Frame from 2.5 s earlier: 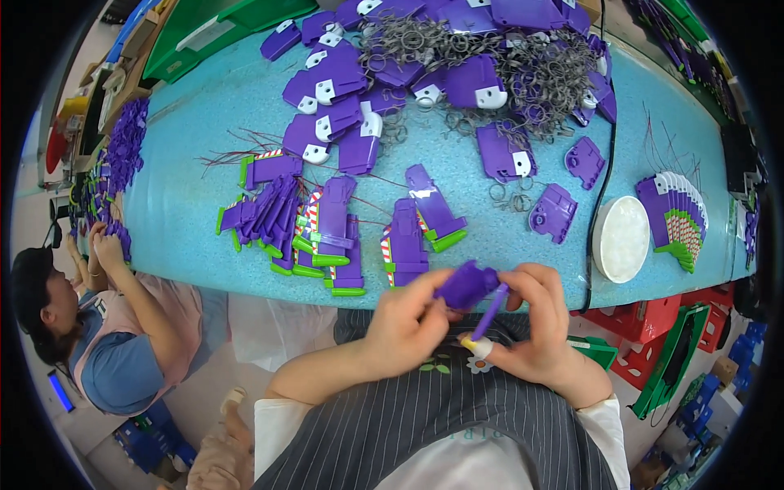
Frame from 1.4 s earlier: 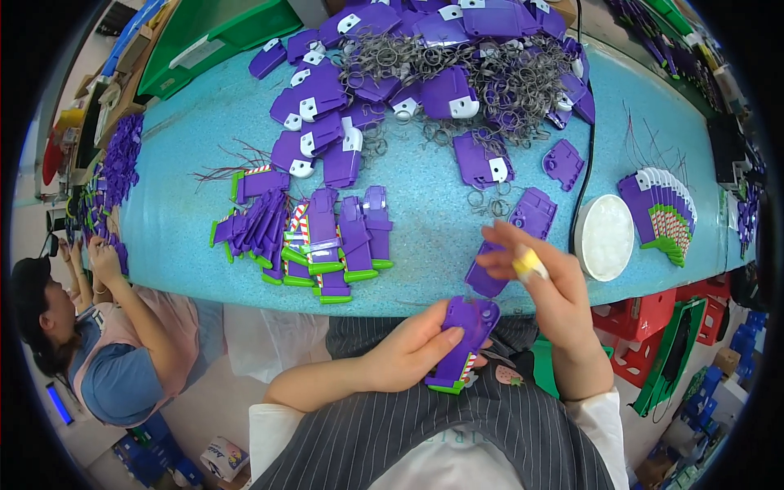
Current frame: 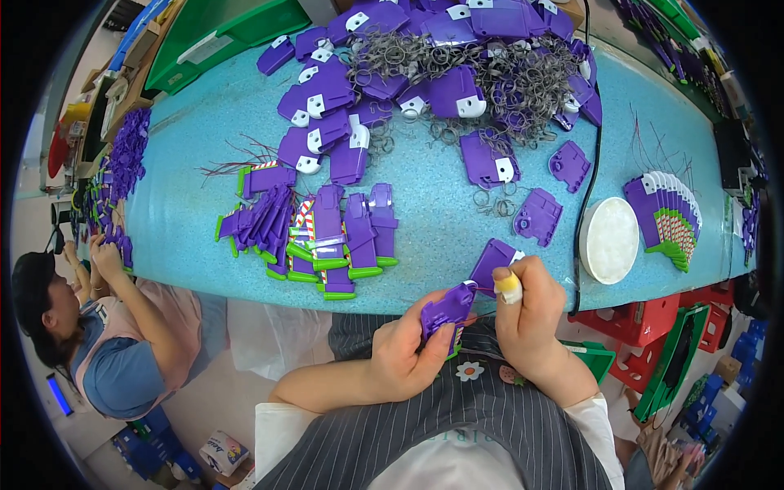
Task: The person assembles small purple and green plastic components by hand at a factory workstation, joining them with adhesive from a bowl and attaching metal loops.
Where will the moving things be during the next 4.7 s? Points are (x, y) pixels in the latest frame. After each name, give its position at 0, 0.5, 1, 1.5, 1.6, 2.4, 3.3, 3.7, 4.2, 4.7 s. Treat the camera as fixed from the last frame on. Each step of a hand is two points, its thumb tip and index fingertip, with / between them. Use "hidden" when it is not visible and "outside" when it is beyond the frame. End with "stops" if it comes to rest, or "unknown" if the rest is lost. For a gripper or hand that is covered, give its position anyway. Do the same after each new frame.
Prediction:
purple plastic base shell: (446, 310) (445, 297) (467, 317) (456, 289) (467, 294) (438, 282) (421, 286) (419, 279) (446, 191) (396, 145)
purple wing with green tip: (451, 341) (444, 342) hidden hidden hidden (449, 328) (434, 322) (434, 317) (443, 251) (430, 221)
left hand: (448, 326)/(450, 288) (446, 313)/(451, 279) (458, 331)/(467, 299) (456, 307)/(454, 273) (462, 308)/(459, 273) (437, 306)/(446, 269) (425, 307)/(432, 272) (418, 298)/(426, 265) (439, 205)/(447, 174) (406, 165)/(410, 140)
right hand: (490, 277)/(506, 284) (479, 296)/(489, 284) (490, 299)/(494, 286) (483, 314)/(484, 275) (486, 310)/(486, 274) (472, 287)/(476, 270) (556, 254)/(558, 228) (542, 242)/(546, 221) (501, 227)/(513, 213) (591, 226)/(599, 210)

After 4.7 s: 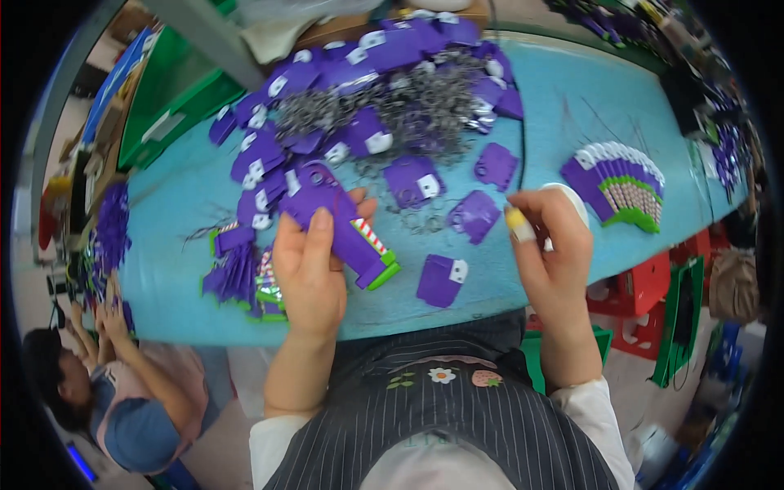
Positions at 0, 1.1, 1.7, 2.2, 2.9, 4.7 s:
purple plastic base shell: (314, 196) (317, 294) (405, 323) (437, 318) (400, 355) (378, 333)
purple cover with white corner: (441, 281) (441, 281) (441, 281) (441, 281) (441, 281) (389, 326)
purple wing with green tip: (365, 252) (358, 340) (416, 361) (438, 366) (418, 392) hidden
metal loop spring: (507, 203) (392, 247) (580, 233) (460, 320) (413, 352) hidden
left hand: (323, 212)/(327, 188) (324, 317)/(329, 285) (403, 348)/(417, 314) (433, 348)/(445, 310) (406, 381)/(423, 348) (376, 335)/(377, 319)
right hand: (515, 220)/(516, 203) (422, 248)/(422, 234) (594, 246)/(596, 234) (479, 327)/(476, 314) (450, 308)/(454, 279) (425, 347)/(433, 321)

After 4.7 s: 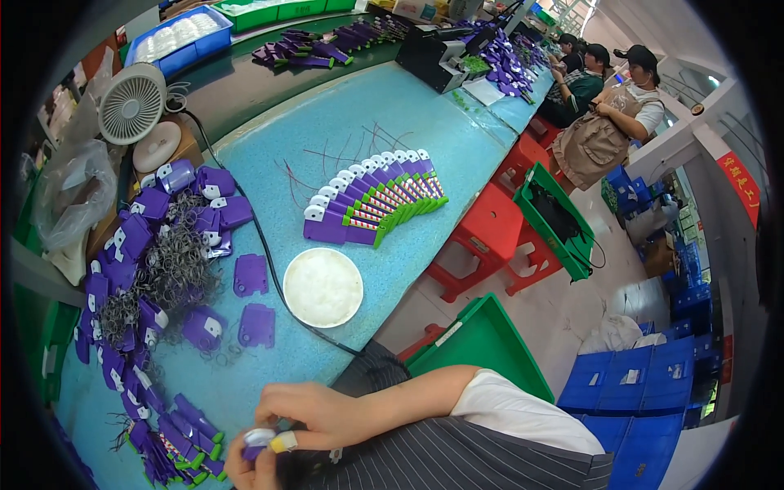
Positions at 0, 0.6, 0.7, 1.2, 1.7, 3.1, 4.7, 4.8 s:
purple plastic base shell: (254, 451) (267, 450) (269, 450) (279, 449) hidden hidden hidden hidden
purple cover with white corner: (257, 442) (223, 451) (241, 443) (281, 440) (324, 208) hidden hidden hidden
purple wing with green tip: hidden (261, 449) (274, 448) (303, 347) (346, 232) hidden hidden hidden
purple plastic base shell: hidden hidden hidden hidden hidden (214, 468) (292, 432) (274, 433)
left hand: (263, 452)/(256, 440) (226, 453)/(213, 432) (240, 450)/(222, 430) (285, 447)/(257, 434) (136, 410)/(120, 386) (211, 477)/(203, 461) (284, 441)/(297, 425) (272, 441)/(279, 423)
right hand: (280, 445)/(275, 424) (282, 457)/(283, 444) (279, 453)/(283, 443) (296, 439)/(283, 428) (336, 220)/(331, 190) (283, 396)/(251, 351) (235, 417)/(213, 402) (242, 419)/(222, 408)

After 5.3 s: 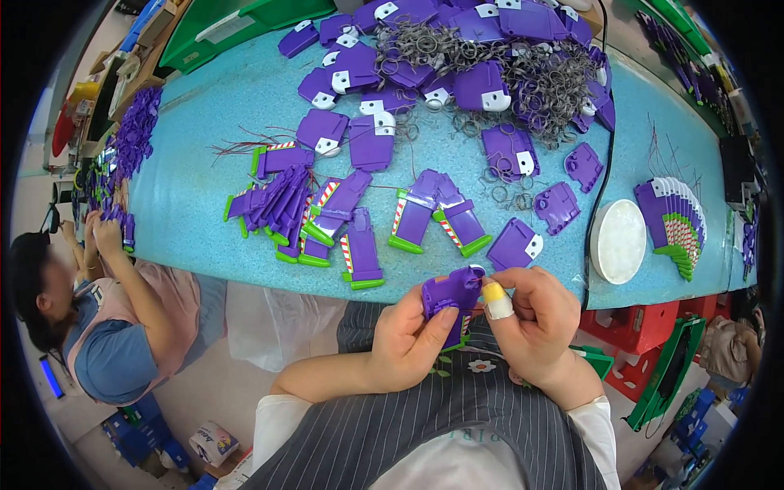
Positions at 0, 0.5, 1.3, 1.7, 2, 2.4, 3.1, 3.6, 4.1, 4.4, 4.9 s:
purple plastic base shell: (451, 292) (468, 296) (502, 306) (504, 301) (481, 305) (465, 306) (473, 312) (461, 280) (374, 262) (415, 280) (445, 259)
purple wing with green tip: (453, 331) (470, 342) (501, 345) (501, 344) (476, 346) (471, 352) (459, 362) (433, 335) (407, 307) (436, 330) (464, 315)
left hand: (448, 316)/(459, 280) (465, 319)/(474, 284) (497, 324)/(509, 294) (500, 320)/(513, 293) (474, 325)/(483, 295) (462, 323)/(469, 288) (481, 343)/(497, 311) (463, 303)/(464, 270) (388, 290)/(398, 250) (413, 303)/(425, 265) (443, 284)/(457, 247)
right hand: (489, 294)/(501, 281) (497, 297)/(515, 285) (535, 299)/(550, 291) (532, 301)/(547, 291) (512, 302)/(530, 299) (494, 299)/(515, 296) (559, 219)/(562, 187) (480, 301)/(476, 263) (499, 222)/(511, 205) (490, 179)/(506, 172) (543, 281)/(554, 275)

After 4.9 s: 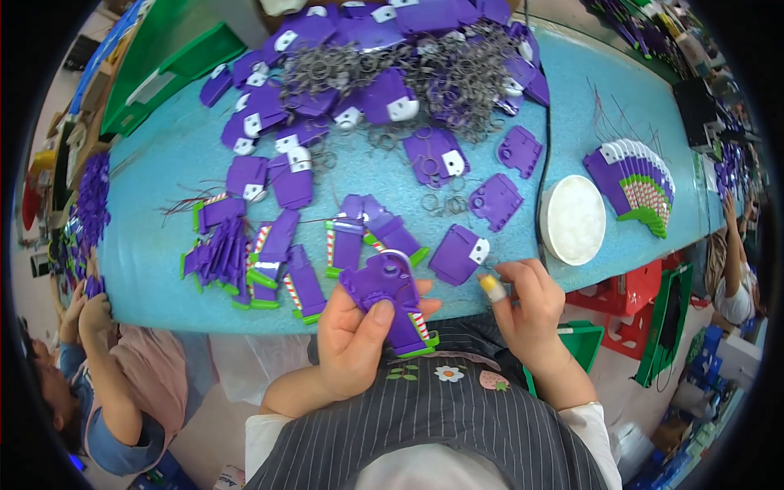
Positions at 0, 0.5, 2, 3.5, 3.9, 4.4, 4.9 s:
purple plastic base shell: (380, 282) (396, 314) (434, 372) (447, 347) (416, 306) (423, 312) hidden
purple cover with white corner: (458, 254) (458, 254) (458, 254) (453, 336) (426, 296) (433, 301) (662, 170)
purple wing with green tip: (410, 332) (421, 358) (441, 398) (446, 372) (453, 332) (456, 329) (654, 209)
metal loop spring: (486, 268) (597, 268) hidden hidden hidden hidden hidden
left hand: (382, 307)/(391, 266) (398, 339)/(405, 294) (429, 392)/(454, 356) (441, 358)/(442, 330) (419, 324)/(417, 290) (436, 323)/(434, 298) (412, 145)/(391, 117)
right hand: (497, 278)/(506, 270) (602, 282)/(605, 271) (487, 301)/(494, 276) (463, 355)/(478, 335) (460, 350)/(469, 331) (452, 338)/(448, 322) (651, 203)/(666, 177)

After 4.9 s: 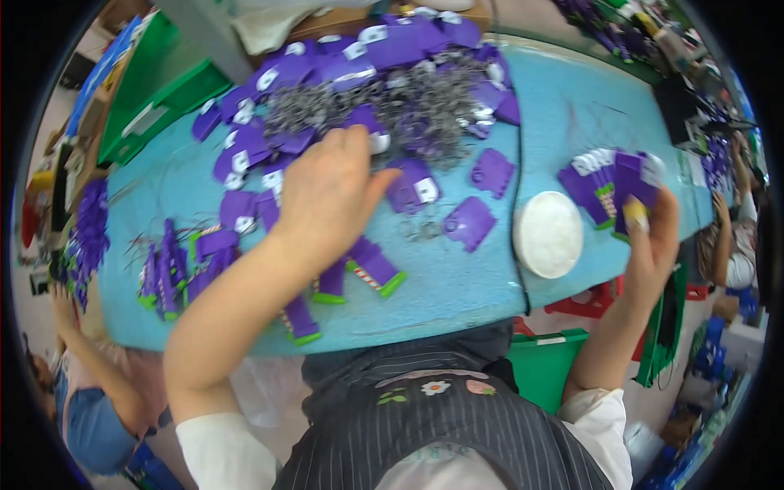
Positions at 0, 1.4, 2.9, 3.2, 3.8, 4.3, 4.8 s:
purple plastic base shell: hidden (363, 287) (408, 317) (354, 313) (408, 330) (389, 330) (407, 338)
purple cover with white corner: (366, 129) (453, 292) (453, 259) stops
purple wing with green tip: (374, 265) (374, 265) (396, 365) (360, 359) (390, 381) (398, 360) hidden
left hand: (384, 176)/(363, 152) (352, 307)/(357, 285) (406, 329)/(424, 319) (365, 332)/(371, 314) (404, 342)/(416, 327) (391, 348)/(387, 314) (398, 347)/(397, 320)
right hand: (625, 210)/(640, 182) (448, 319)/(468, 262) (430, 289)/(410, 258) (513, 270)/(474, 239) (438, 302)/(424, 276) (427, 328)/(424, 305) (431, 314)/(411, 306)

